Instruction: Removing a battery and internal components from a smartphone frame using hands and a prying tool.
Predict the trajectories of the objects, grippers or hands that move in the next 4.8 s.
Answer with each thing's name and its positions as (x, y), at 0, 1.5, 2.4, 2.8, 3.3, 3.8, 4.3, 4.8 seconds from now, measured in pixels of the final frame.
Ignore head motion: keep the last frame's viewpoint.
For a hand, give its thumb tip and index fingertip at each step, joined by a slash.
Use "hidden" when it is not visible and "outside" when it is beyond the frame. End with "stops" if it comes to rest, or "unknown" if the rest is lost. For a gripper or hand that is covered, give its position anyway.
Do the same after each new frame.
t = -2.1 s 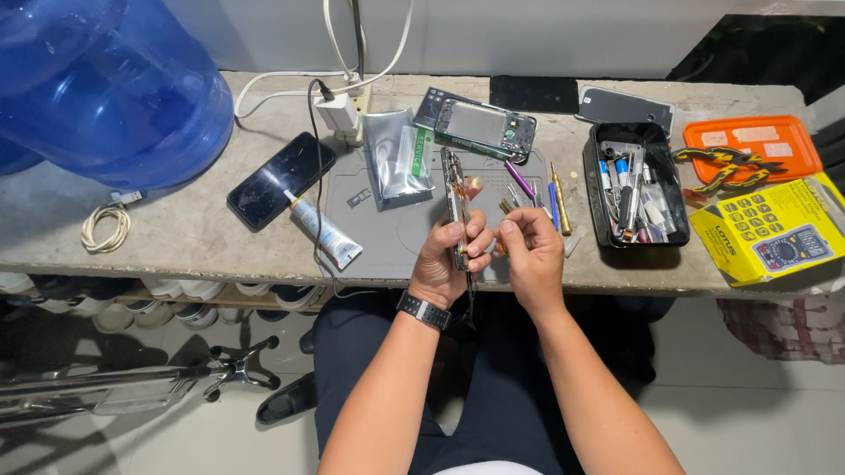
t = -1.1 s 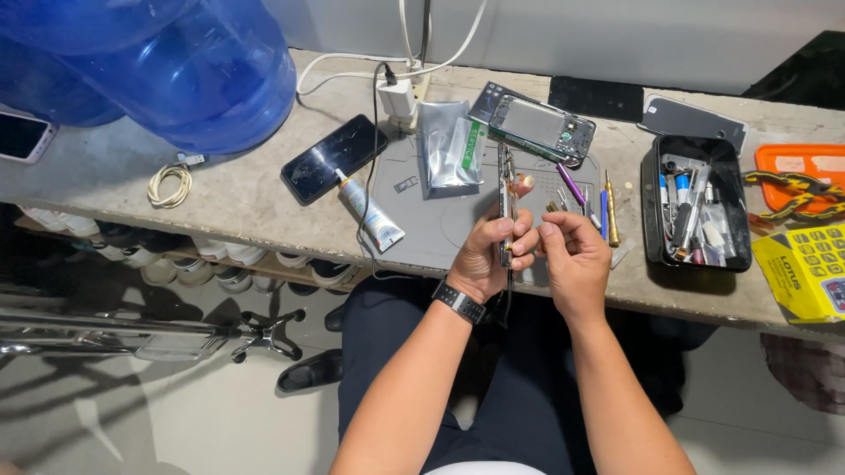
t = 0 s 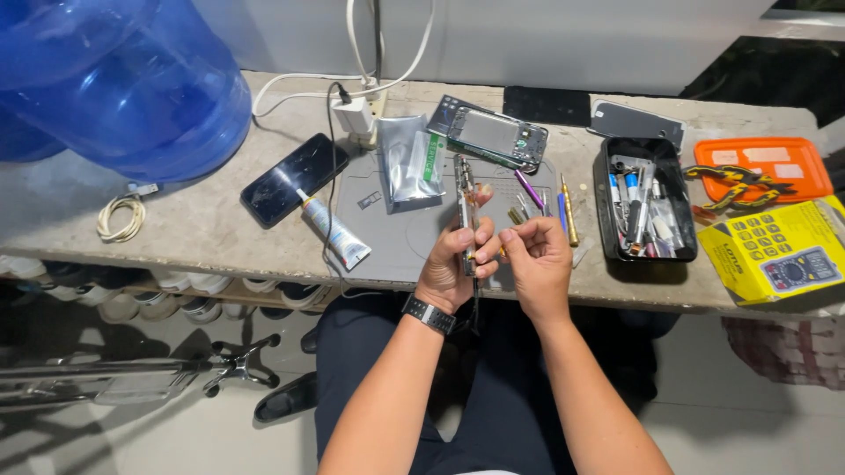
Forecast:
right hand: (506, 230)/(520, 231) (523, 230)/(523, 215) (511, 228)/(516, 227) (512, 228)/(518, 229) (513, 230)/(515, 219) (526, 225)/(518, 222) (519, 229)/(516, 224) (518, 229)/(517, 225)

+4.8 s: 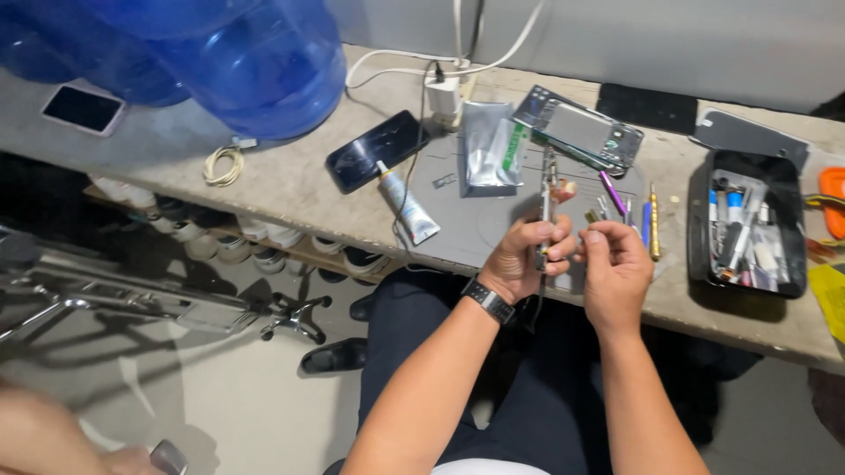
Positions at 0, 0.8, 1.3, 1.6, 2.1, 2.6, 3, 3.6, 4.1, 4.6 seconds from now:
yellow brush: (593, 216) (593, 216) (593, 216) (593, 216) (593, 216) (593, 216) (593, 216) (596, 229) (618, 210) (634, 209)
blue pry tool: (646, 223) (646, 223) (646, 223) (646, 223) (646, 223) (646, 223) (646, 223) (646, 223) (646, 223) (656, 208)
gold screwdriver: (654, 226) (654, 226) (654, 226) (654, 226) (654, 226) (654, 226) (654, 226) (654, 226) (654, 226) (674, 206)
metal tweezers: (629, 212) (629, 212) (629, 212) (629, 212) (629, 212) (629, 212) (629, 212) (629, 212) (633, 207) (649, 205)
right hand: (594, 230)/(594, 227) (592, 231)/(592, 229) (589, 229)/(590, 228) (584, 231)/(587, 225) (675, 154)/(676, 147) (672, 170)/(665, 166) (660, 165)/(657, 161) (604, 259)/(600, 250) (614, 235)/(614, 230) (628, 234)/(626, 228)

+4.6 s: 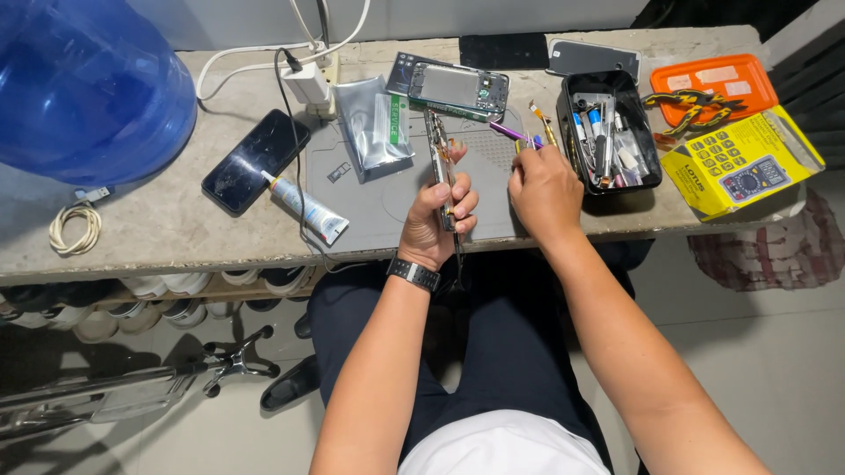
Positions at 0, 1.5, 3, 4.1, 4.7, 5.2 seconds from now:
opened smartphone with exposed battery: (441, 170) (441, 171) (462, 172) (471, 180) stops
purple screwdriver: (508, 132) hidden (519, 193) stops
yellow brush: (520, 148) (550, 210) stops
metal tweezers: (529, 140) hidden (554, 180) hidden hidden hidden
left hand: (448, 188)/(464, 147) (445, 188)/(463, 146) (496, 186)/(467, 146) (507, 209)/(481, 169) stops
right hand: (521, 172)/(518, 167) (528, 116)/(520, 112) (506, 180)/(485, 177) (494, 169)/(487, 168) (492, 173)/(489, 171) (494, 177)/(493, 173)

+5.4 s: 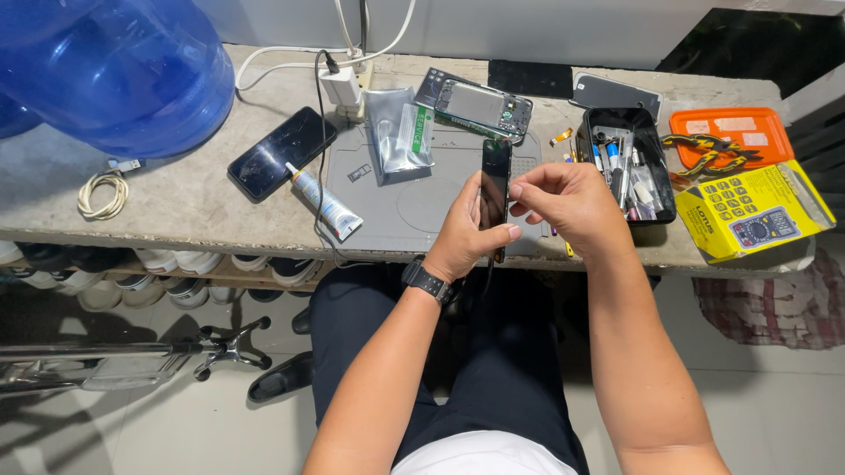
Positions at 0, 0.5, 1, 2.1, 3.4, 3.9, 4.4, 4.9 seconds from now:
opened smartphone with exposed battery: (495, 195) (498, 196) (500, 195) (494, 197) (496, 195) (507, 194) (495, 191) (457, 180)
left hand: (521, 228)/(502, 188) (523, 228)/(505, 191) (528, 228)/(500, 165) (516, 231)/(501, 178) (521, 233)/(493, 167) (522, 233)/(497, 167) (518, 220)/(494, 166) (463, 194)/(479, 158)
right hand: (513, 193)/(512, 189) (513, 189)/(512, 187) (520, 190)/(519, 185) (518, 191)/(519, 196) (571, 175)/(554, 192) (531, 192)/(520, 203) stops

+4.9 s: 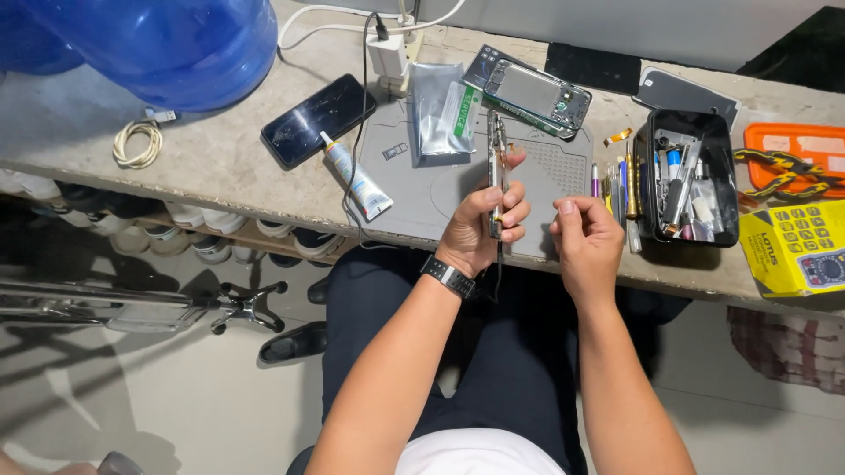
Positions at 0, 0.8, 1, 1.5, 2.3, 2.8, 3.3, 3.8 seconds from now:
opened smartphone with exposed battery: (496, 175) (494, 174) (494, 177) (468, 183) (459, 200) (449, 214) (463, 205) (495, 183)
left hand: (501, 193)/(523, 155) (494, 192)/(524, 151) (492, 195)/(522, 153) (459, 201)/(500, 153) (440, 224)/(493, 161) (425, 246)/(493, 164) (425, 225)/(495, 181) (489, 238)/(487, 212)
right hand: (568, 201)/(557, 205) (567, 205)/(556, 206) (562, 205)/(552, 206) (517, 237)/(507, 240) (491, 240)/(480, 243) (475, 243)/(466, 238) (483, 238)/(470, 225) (512, 217)/(505, 203)

